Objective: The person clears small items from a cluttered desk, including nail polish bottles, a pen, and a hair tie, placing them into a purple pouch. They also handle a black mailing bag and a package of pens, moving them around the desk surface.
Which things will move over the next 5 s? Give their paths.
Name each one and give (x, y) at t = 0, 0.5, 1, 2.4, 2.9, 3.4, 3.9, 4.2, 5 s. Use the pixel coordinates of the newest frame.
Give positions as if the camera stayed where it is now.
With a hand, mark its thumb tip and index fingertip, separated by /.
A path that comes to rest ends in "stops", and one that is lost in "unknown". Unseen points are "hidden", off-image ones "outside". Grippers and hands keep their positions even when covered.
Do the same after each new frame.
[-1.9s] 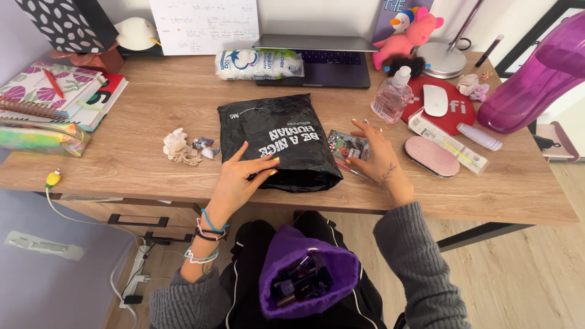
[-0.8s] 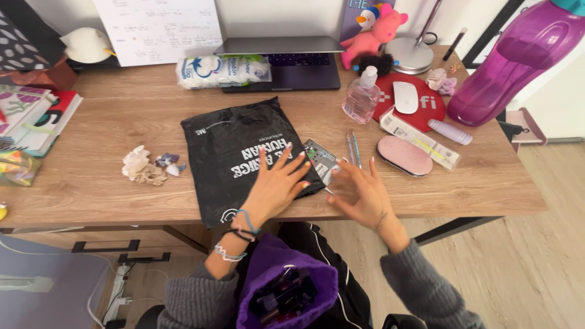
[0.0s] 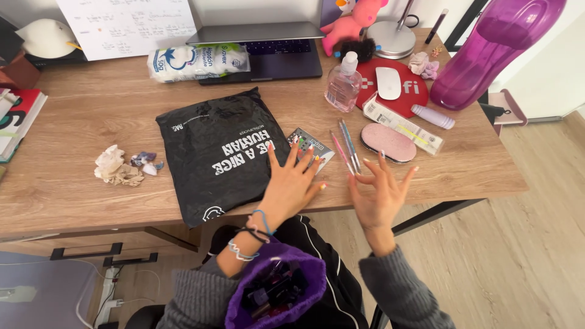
small packet of nail decorations: (311, 150) (318, 183) (309, 196) hidden hidden hidden hidden hidden hidden
clear plastic pen package: (403, 125) (403, 125) (403, 125) (403, 125) (403, 125) (403, 125) (401, 127) (409, 118) (315, 182)
left hand: (326, 183)/(321, 162) (325, 212)/(326, 197) (287, 216)/(280, 187) (242, 169)/(244, 175) (358, 190)/(360, 153) (367, 199)/(366, 166) (368, 204)/(365, 166) (366, 198)/(364, 157) (295, 184)/(298, 145)
right hand: (352, 172)/(363, 163) (353, 192)/(349, 181) (329, 201)/(333, 204) (340, 170)/(348, 163) (389, 160)/(401, 139) (397, 158)/(411, 135) (438, 141)/(458, 129) (467, 131)/(466, 123) (365, 127)/(363, 130)

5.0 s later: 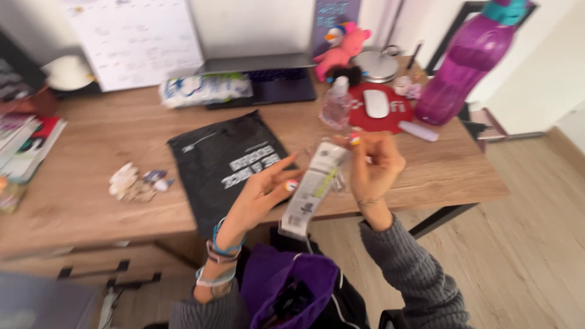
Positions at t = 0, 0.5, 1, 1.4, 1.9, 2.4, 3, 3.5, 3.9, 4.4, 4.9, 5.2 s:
clear plastic pen package: (314, 187) (273, 200) (275, 203) (273, 211) (275, 226) (278, 248) (282, 252) (283, 252) (285, 240) (292, 230) (288, 228) (286, 230)
pink nail art pen: (320, 159) (320, 159) (320, 159) (309, 154) (321, 147) (311, 149) (314, 155) (313, 160) (291, 214) (295, 219) (289, 217) (287, 218)
blue nail art pen: (338, 153) (338, 153) (338, 153) (338, 153) (338, 153) (338, 153) (338, 153) (338, 153) (338, 153) (338, 153) (338, 153) (322, 153)
left hand: (295, 189)/(297, 154) (253, 168)/(302, 189) (258, 171)/(293, 186) (252, 182)/(288, 195) (256, 194)/(293, 209) (267, 211)/(303, 235) (273, 215)/(308, 243) (277, 215)/(311, 244) (277, 201)/(313, 230) (279, 195)/(315, 219) (273, 193)/(308, 214) (271, 195)/(306, 216)
right hand: (355, 135)/(354, 138) (293, 130)/(293, 130) (325, 171)/(322, 159) (311, 159)/(313, 155) (323, 141)/(326, 124) (325, 141)/(327, 129) (324, 139)/(337, 111) (325, 143)/(342, 115) (306, 171)/(288, 177) (340, 169)/(345, 158) (336, 170)/(339, 156) (335, 169)/(337, 157)

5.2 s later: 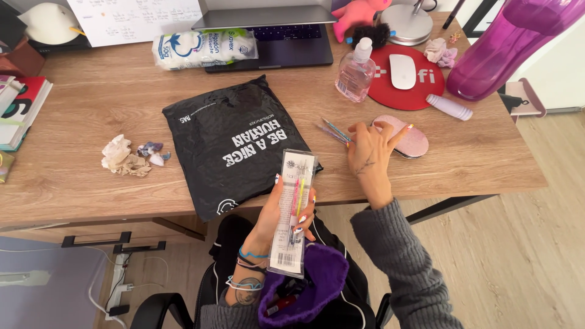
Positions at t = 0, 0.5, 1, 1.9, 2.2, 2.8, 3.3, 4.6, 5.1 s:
clear plastic pen package: (293, 214) (296, 217) (298, 227) (299, 231) (306, 229) (307, 231) (302, 226) (297, 211) (301, 221)
pink nail art pen: (295, 203) (298, 206) (299, 218) (296, 222) (310, 221) (311, 221) (307, 215) (302, 202) (304, 209)
blue nail art pen: (337, 131) (357, 128) (353, 139) (345, 140) (370, 144) (351, 147) (300, 219) (290, 202) (290, 210)
purple nail art pen: (333, 134) (333, 134) (333, 134) (333, 134) (333, 134) (333, 134) (333, 134) (340, 144) (358, 124)
left hand: (279, 176)/(316, 199) (285, 178)/(320, 202) (291, 188)/(323, 218) (292, 192)/(325, 222) (307, 198)/(333, 223) (304, 192)/(333, 224) (294, 186)/(328, 218) (284, 178)/(324, 198) (290, 185)/(326, 210)
right hand: (349, 146)/(353, 133) (353, 142)/(356, 134) (338, 143)/(350, 130) (341, 138)/(350, 128) (362, 140)/(369, 131) (326, 158)/(363, 98) (369, 139)/(352, 127) (344, 143)/(335, 139) (371, 124)/(371, 113)

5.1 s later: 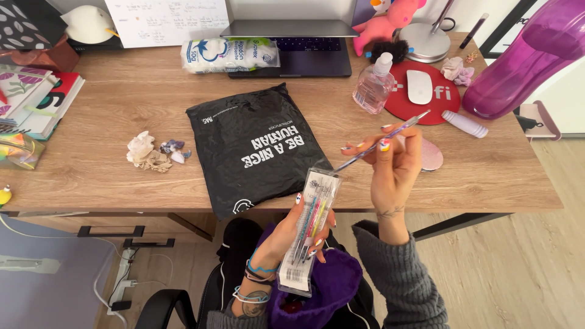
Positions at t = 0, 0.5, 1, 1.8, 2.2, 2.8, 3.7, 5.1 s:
purple nail art pen: (381, 143) (371, 146) (375, 149) (371, 152) (354, 154) (316, 210) (312, 220) (311, 223)
left hand: (302, 196)/(335, 222) (303, 198)/(337, 226) (305, 199)/(339, 228) (305, 201)/(337, 231) (305, 201)/(338, 230) (301, 200)/(336, 231) (303, 202)/(336, 230) (302, 206)/(333, 235)
right hand: (387, 141)/(387, 130) (379, 141)/(378, 131) (388, 144)/(387, 136) (383, 145)/(383, 137) (357, 149)/(359, 136) (325, 176)/(318, 183) (321, 189)/(322, 178) (322, 188)/(320, 180)

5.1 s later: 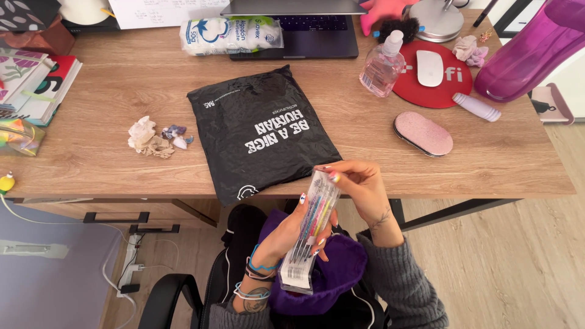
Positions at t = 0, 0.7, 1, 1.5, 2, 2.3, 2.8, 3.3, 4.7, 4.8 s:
clear plastic pen package: (312, 228) (311, 232) (339, 190) (313, 175) (338, 181) (391, 152) (367, 157) (312, 185) hidden hidden
pink nail art pen: (318, 218) (317, 223) (343, 190) (316, 169) (342, 181) (395, 154) (370, 163) hidden hidden hidden
blue nail art pen: (310, 218) (310, 221) (340, 188) (311, 167) (339, 176) (392, 150) (367, 158) hidden hidden hidden
purple nail art pen: (314, 213) (313, 219) (340, 185) (307, 165) (337, 173) (391, 147) (365, 155) hidden hidden hidden
left hand: (305, 195)/(337, 224) (307, 201)/(339, 226) (304, 225)/(320, 213) (290, 197)/(304, 199) (287, 203)/(303, 202) (273, 199)/(277, 160) (269, 171)/(275, 159) (263, 131)/(271, 122) (266, 208)/(266, 159) (267, 196)/(269, 165)
right hand: (326, 177)/(324, 169) (329, 193)/(326, 178) (373, 157)/(376, 151) (364, 168)/(358, 136) (337, 179)/(355, 177) (394, 156)/(405, 144) (369, 165)/(377, 152) (303, 184)/(310, 180) (340, 142)/(330, 133) (345, 140)/(335, 131)

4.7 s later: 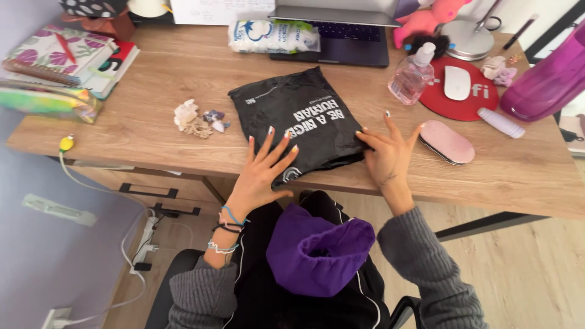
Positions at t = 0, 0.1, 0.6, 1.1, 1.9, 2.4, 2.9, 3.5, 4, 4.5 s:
black plastic mailing bag: (298, 123) (301, 125) (304, 125) (302, 76) (321, 59) (323, 164) (321, 156) (322, 139) (312, 140) (317, 142)
left hand: (290, 198)/(299, 150) (292, 187)/(300, 156) (281, 160)/(287, 147) (245, 42)/(243, 74) outside/(239, 38) (265, 183)/(295, 179) (298, 194)/(287, 158) (273, 145)/(273, 136) (368, 168)/(373, 131) (327, 147)/(325, 120)
right hand: (367, 146)/(358, 135) (371, 144)/(363, 134) (354, 175)/(360, 129) (358, 79)/(360, 76) (401, 21)/(412, 42) (359, 207)/(369, 169) (373, 157)/(367, 144) (371, 127)/(373, 131) (367, 130)/(368, 134) (343, 147)/(340, 125)

